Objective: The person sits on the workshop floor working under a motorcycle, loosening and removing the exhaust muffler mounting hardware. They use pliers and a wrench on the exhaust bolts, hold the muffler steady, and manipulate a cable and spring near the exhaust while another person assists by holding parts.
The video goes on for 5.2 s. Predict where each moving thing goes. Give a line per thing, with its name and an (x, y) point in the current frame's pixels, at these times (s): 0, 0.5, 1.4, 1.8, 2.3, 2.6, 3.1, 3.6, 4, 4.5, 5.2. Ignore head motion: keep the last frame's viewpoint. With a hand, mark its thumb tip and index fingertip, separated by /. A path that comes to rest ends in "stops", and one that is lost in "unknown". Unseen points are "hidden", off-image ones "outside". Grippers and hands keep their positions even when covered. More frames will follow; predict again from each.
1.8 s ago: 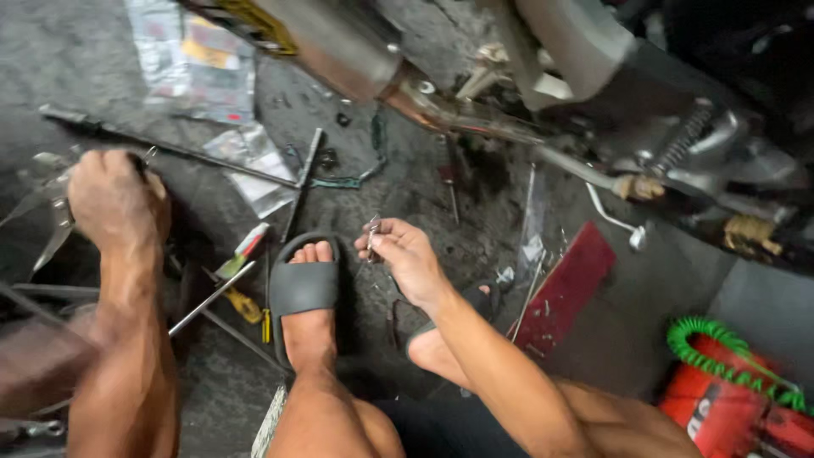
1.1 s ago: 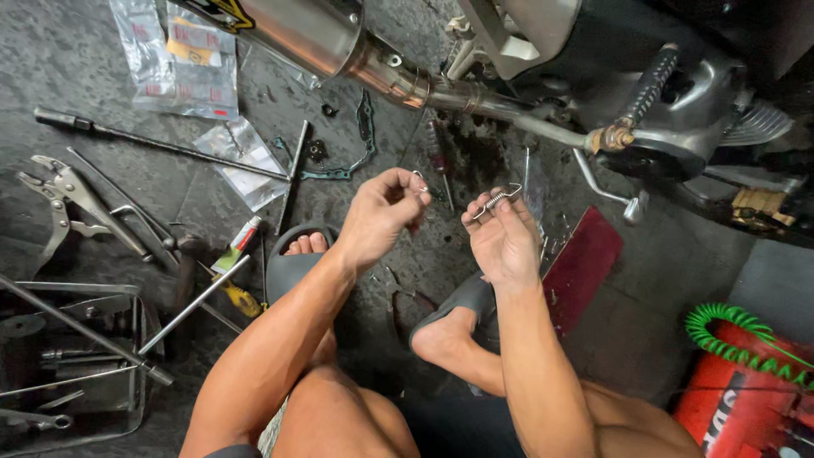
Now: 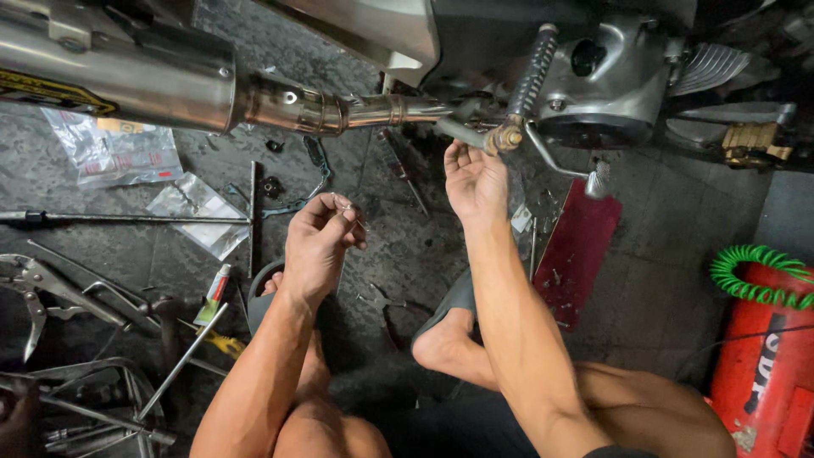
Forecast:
steel muffler with yellow logo: (108, 70) (108, 70) (108, 70) (108, 70) (108, 70) (108, 70) (108, 70) (108, 70) (108, 70) (108, 70) (125, 66)
small metal exhaust spring: (352, 216) (349, 218) (335, 188) (320, 125) (330, 132) hidden hidden hidden hidden hidden hidden
small metal exhaust spring: hidden hidden (397, 210) hidden hidden hidden (366, 124) (379, 99) (374, 105) (356, 78) hidden
left hand: (349, 213)/(349, 209) (347, 216)/(345, 213) (340, 188)/(337, 184) (325, 127)/(323, 122) (325, 134)/(328, 130) (324, 134)/(326, 126) (264, 66)/(269, 44) (304, 103)/(317, 100) (345, 105)/(356, 102) (297, 98)/(284, 77) (324, 73)/(315, 73)
right hand: (483, 135)/(477, 131) (499, 137)/(494, 131) (395, 209)/(390, 213) (372, 196)/(371, 187) (366, 138)/(361, 137) (360, 140)/(356, 139) (381, 126)/(382, 125) (400, 101)/(396, 106) (382, 109)/(380, 103) (378, 83)/(369, 66) (370, 84)/(356, 70)

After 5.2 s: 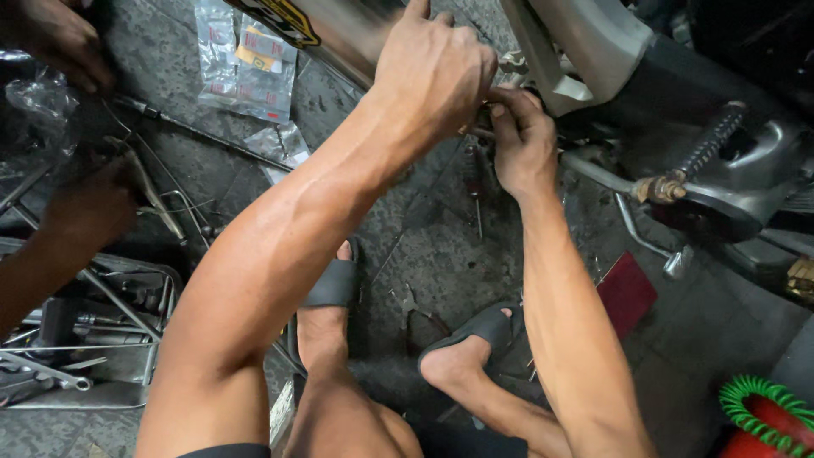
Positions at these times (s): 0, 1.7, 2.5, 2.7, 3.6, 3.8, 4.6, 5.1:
combination pliers with red and black handles: (417, 318) (417, 318) (417, 318) (414, 319) (487, 179) (485, 179) (483, 169) (482, 163)
steel muffler with yellow logo: (333, 25) hidden (321, 12) outside outside stops
right hand: (500, 109)/(491, 92) (398, 338)/(419, 321) (395, 350)/(421, 328) (408, 347)/(420, 329) (470, 198)/(460, 204) (468, 194)/(459, 203) (473, 181)/(468, 200) (463, 190)/(476, 208)

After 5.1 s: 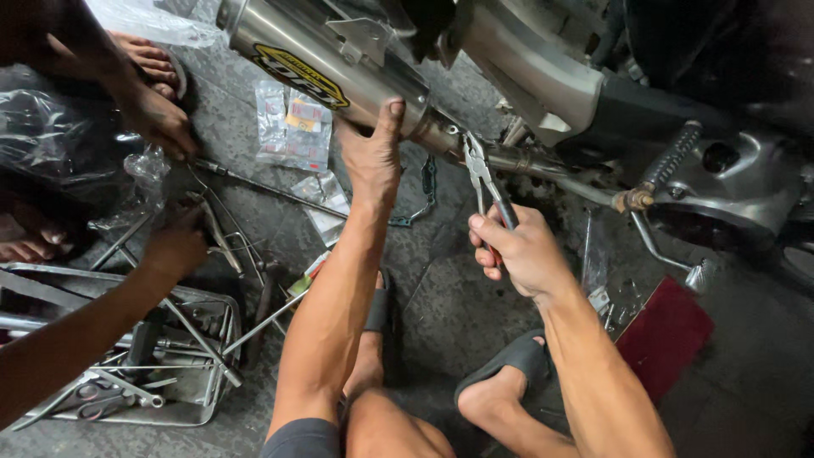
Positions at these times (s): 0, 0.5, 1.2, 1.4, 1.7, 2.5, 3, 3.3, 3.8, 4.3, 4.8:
combination pliers with red and black handles: (486, 193) (496, 185) (510, 171) (511, 171) (511, 170) (505, 181) (506, 173) (513, 182) (503, 195) (492, 202) (489, 178)
steel muffler with yellow logo: (328, 66) (334, 48) (329, 21) stops
left hand: (396, 103)/(356, 88) (416, 88)/(364, 72) (427, 83)/(365, 63) (428, 83)/(365, 63) (430, 84)/(368, 64) (518, 138)/(526, 171) (517, 137)/(523, 169) (500, 149)/(496, 163) (478, 157)/(485, 134) (478, 162)/(474, 140) (465, 142)/(438, 125)
right hand: (474, 219)/(487, 234) (490, 217)/(500, 230) (512, 207)/(514, 212) (515, 208)/(517, 215) (517, 208)/(518, 217) (519, 196)/(504, 212) (505, 210)/(508, 216) (506, 221)/(510, 225) (522, 209)/(492, 221) (491, 216)/(476, 223) (463, 226)/(471, 219)

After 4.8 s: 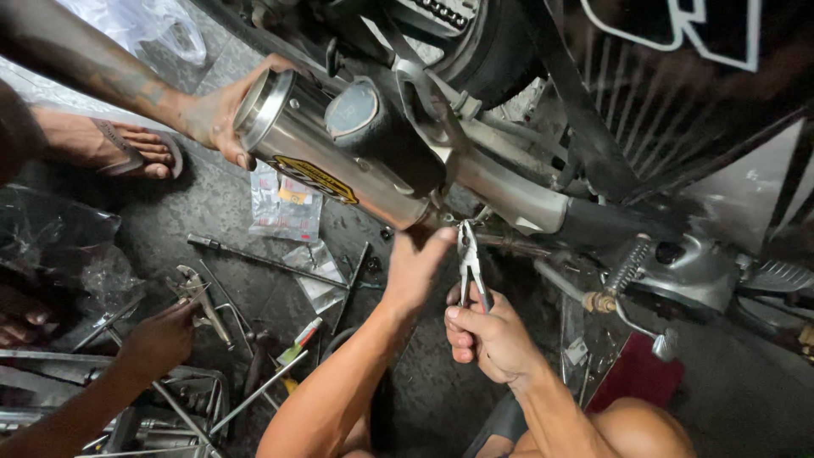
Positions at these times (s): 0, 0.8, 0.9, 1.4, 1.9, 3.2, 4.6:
left hand: (448, 235)/(423, 211) (488, 243)/(439, 224) (483, 242)/(438, 227) (479, 242)/(436, 229) (463, 250)/(452, 234) (453, 242)/(441, 229) (484, 258)/(486, 274)
right hand: (449, 311)/(456, 303) (459, 315)/(461, 304) (457, 314)/(459, 305) (456, 315)/(455, 304) (463, 321)/(466, 307) (459, 299)/(462, 302) (455, 319)/(455, 308)

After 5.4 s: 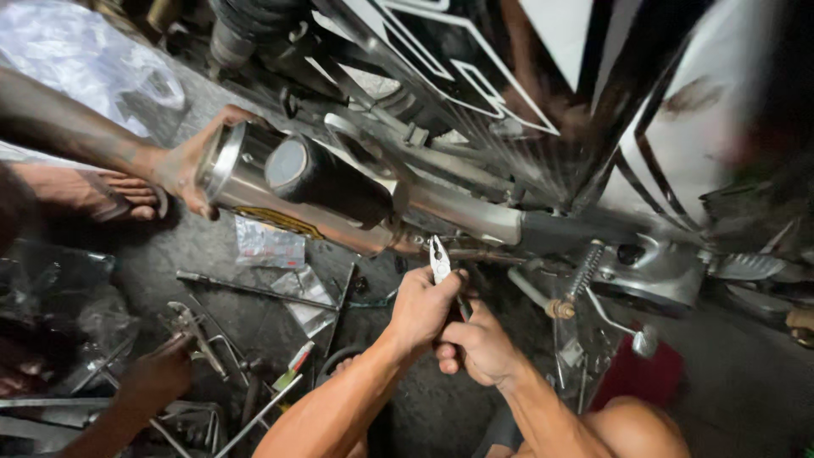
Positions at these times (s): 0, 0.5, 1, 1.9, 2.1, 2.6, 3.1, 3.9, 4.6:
combination pliers with red and black handles: (446, 277) (454, 278) (465, 271) (455, 303) (454, 296) (448, 276) (445, 278) (445, 274) (466, 287)
left hand: (461, 271)/(467, 289) (434, 257)/(425, 249) (447, 248)/(449, 220) (430, 259)/(433, 234) (426, 259)/(432, 233) (467, 274)/(473, 291) (462, 279)/(468, 296) (462, 277)/(467, 292) (444, 255)/(434, 246)
right hand: (438, 332)/(437, 317) (445, 328)/(452, 318) (462, 306)/(472, 306) (466, 291)/(444, 305) (444, 310)/(441, 317) (437, 328)/(442, 323) (432, 333)/(437, 330) (433, 328)/(438, 324) (456, 326)/(465, 317)

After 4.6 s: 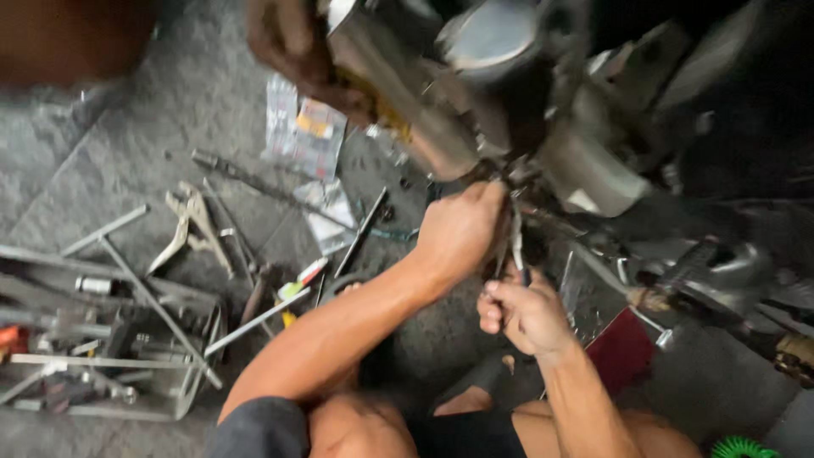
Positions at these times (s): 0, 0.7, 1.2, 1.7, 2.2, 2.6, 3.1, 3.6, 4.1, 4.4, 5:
combination pliers with red and black handles: (513, 248) (408, 363) (404, 364) (404, 364) (404, 364) (404, 364) (404, 364) (404, 364) hidden hidden hidden
orange-handled pliers: (15, 341) (15, 341) (15, 341) (15, 341) (15, 341) (15, 341) outside outside (132, 350) (231, 351) (422, 353)
left hand: (504, 210)/(496, 197) (430, 187)/(442, 174) unknown
right hand: (491, 284)/(502, 278) (404, 372)/(425, 361) outside outside (503, 319)/(508, 313) (363, 315)/(368, 303) (437, 292)/(440, 281) (426, 329)/(431, 320) (429, 305)/(398, 317) (417, 324)/(420, 319) (494, 215)/(518, 194)

